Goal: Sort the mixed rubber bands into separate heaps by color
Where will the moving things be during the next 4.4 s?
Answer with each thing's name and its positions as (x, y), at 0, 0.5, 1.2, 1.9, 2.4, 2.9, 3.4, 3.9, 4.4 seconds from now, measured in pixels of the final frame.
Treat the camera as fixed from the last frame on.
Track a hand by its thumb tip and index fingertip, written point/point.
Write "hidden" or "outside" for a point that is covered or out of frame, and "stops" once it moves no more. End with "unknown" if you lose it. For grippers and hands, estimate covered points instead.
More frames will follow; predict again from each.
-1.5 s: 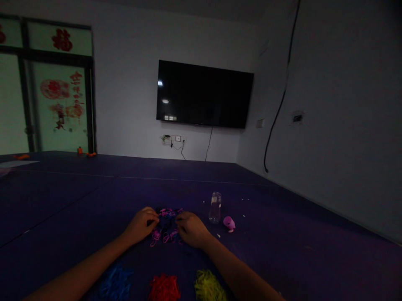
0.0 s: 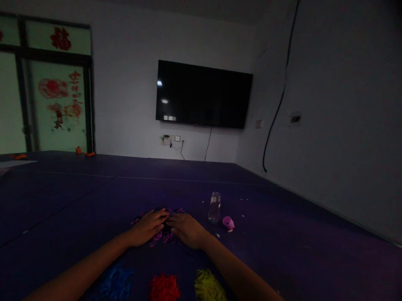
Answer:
left hand: (163, 227)/(170, 220) (164, 223)/(171, 220) (162, 222)/(167, 216) (164, 227)/(171, 217) (163, 223)/(170, 218) (161, 219)/(165, 217) (162, 221)/(167, 229) (162, 220)/(166, 228) (164, 225)/(170, 226)
right hand: (172, 232)/(165, 225) (172, 233)/(167, 226) (172, 231)/(171, 227) (183, 223)/(174, 216) (180, 226)/(169, 218) (177, 229)/(167, 228) (177, 230)/(168, 225) stops

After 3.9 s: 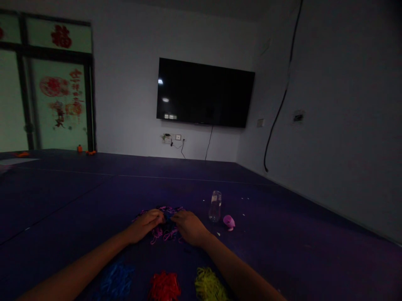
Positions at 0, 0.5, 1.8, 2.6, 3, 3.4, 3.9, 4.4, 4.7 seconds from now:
small bunch of blue rubber bands: (168, 216) (168, 216) (168, 216) (165, 215) (159, 216) (158, 220) (141, 235) (122, 260) hidden
left hand: (163, 218)/(166, 226) (165, 223)/(170, 224) (164, 223)/(169, 225) (163, 220)/(166, 227) (161, 220)/(164, 221) (162, 223)/(161, 225) (144, 240)/(142, 240) (126, 260)/(127, 260) (159, 215)/(156, 221)
right hand: (177, 227)/(168, 221) (176, 228)/(167, 222) (174, 228)/(168, 225) (173, 229)/(169, 223) (170, 232)/(165, 222) (167, 238)/(160, 226) (173, 227)/(167, 221) (179, 218)/(172, 215) (190, 213)/(182, 210)

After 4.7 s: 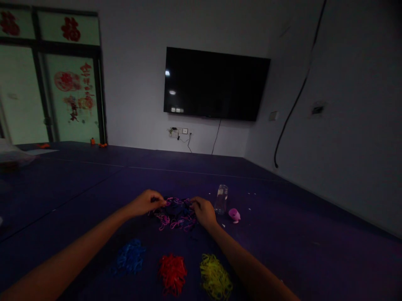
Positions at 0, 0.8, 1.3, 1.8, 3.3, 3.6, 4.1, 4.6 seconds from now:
left hand: (166, 205)/(164, 211) (170, 222)/(179, 216) stops
right hand: (196, 205)/(188, 202) (184, 215)/(177, 214) (189, 214)/(179, 213) (187, 217)/(177, 213) (186, 219)/(175, 217) (185, 219)/(174, 216) (186, 218)/(177, 215) (186, 217)/(176, 214)

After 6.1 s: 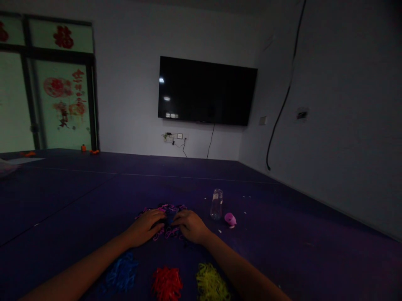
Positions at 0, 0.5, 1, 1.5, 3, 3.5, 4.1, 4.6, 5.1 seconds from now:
mixed pile of pink, black and blue rubber bands: (168, 221) (168, 221) (167, 223) (160, 211) (173, 222) (171, 219) stops
small bunch of blue rubber bands: (170, 216) (170, 216) (168, 217) (163, 221) hidden hidden hidden hidden hidden
left hand: (163, 226)/(168, 220) (163, 226)/(168, 221) (163, 220)/(168, 214) (163, 210)/(167, 211) (172, 226)/(169, 233) (169, 235)/(177, 232) (161, 223)/(165, 224) (164, 226)/(172, 223) (164, 226)/(172, 223)
right hand: (180, 227)/(169, 229) (182, 226)/(171, 227) (181, 222)/(169, 218) (175, 223)/(165, 222) (187, 209)/(183, 220) (185, 207)/(183, 222) (182, 210)/(180, 216) (178, 219)/(177, 225) (179, 214)/(175, 219)

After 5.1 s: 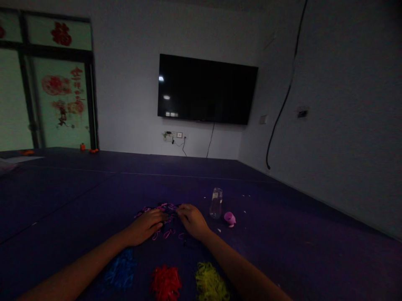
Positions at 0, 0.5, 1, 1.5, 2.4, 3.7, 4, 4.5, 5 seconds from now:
right hand: (179, 213)/(175, 218) (176, 220)/(174, 223) (179, 214)/(175, 216) (178, 218)/(176, 224) (175, 220)/(170, 220) (177, 228)/(170, 227) (178, 225)/(170, 226) (176, 221)/(170, 218) (175, 224)/(168, 222)

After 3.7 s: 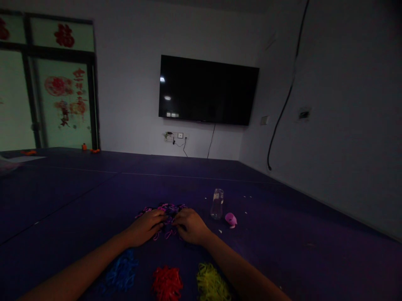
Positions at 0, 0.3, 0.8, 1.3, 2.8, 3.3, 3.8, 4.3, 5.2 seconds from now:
mixed pile of pink, black and blue rubber bands: (169, 220) (169, 220) (169, 220) (169, 221) (166, 221) (160, 220) (168, 222) (171, 218) (165, 219)
pinch of blue rubber bands: hidden hidden hidden hidden (155, 224) (123, 258) hidden hidden hidden
left hand: (162, 225)/(171, 221) (162, 226)/(171, 221) (162, 224)/(171, 217) (160, 225)/(172, 217) (147, 224)/(157, 229) (110, 251)/(126, 268) (158, 219)/(169, 219) (159, 223)/(169, 223) (146, 236)/(128, 259)
right hand: (178, 228)/(171, 228) (178, 226)/(171, 226) (177, 222)/(171, 218) (176, 225)/(168, 222) (181, 222)/(171, 214) (180, 220)/(171, 214) (177, 228)/(167, 225) (193, 207)/(188, 207) (193, 210)/(193, 215)

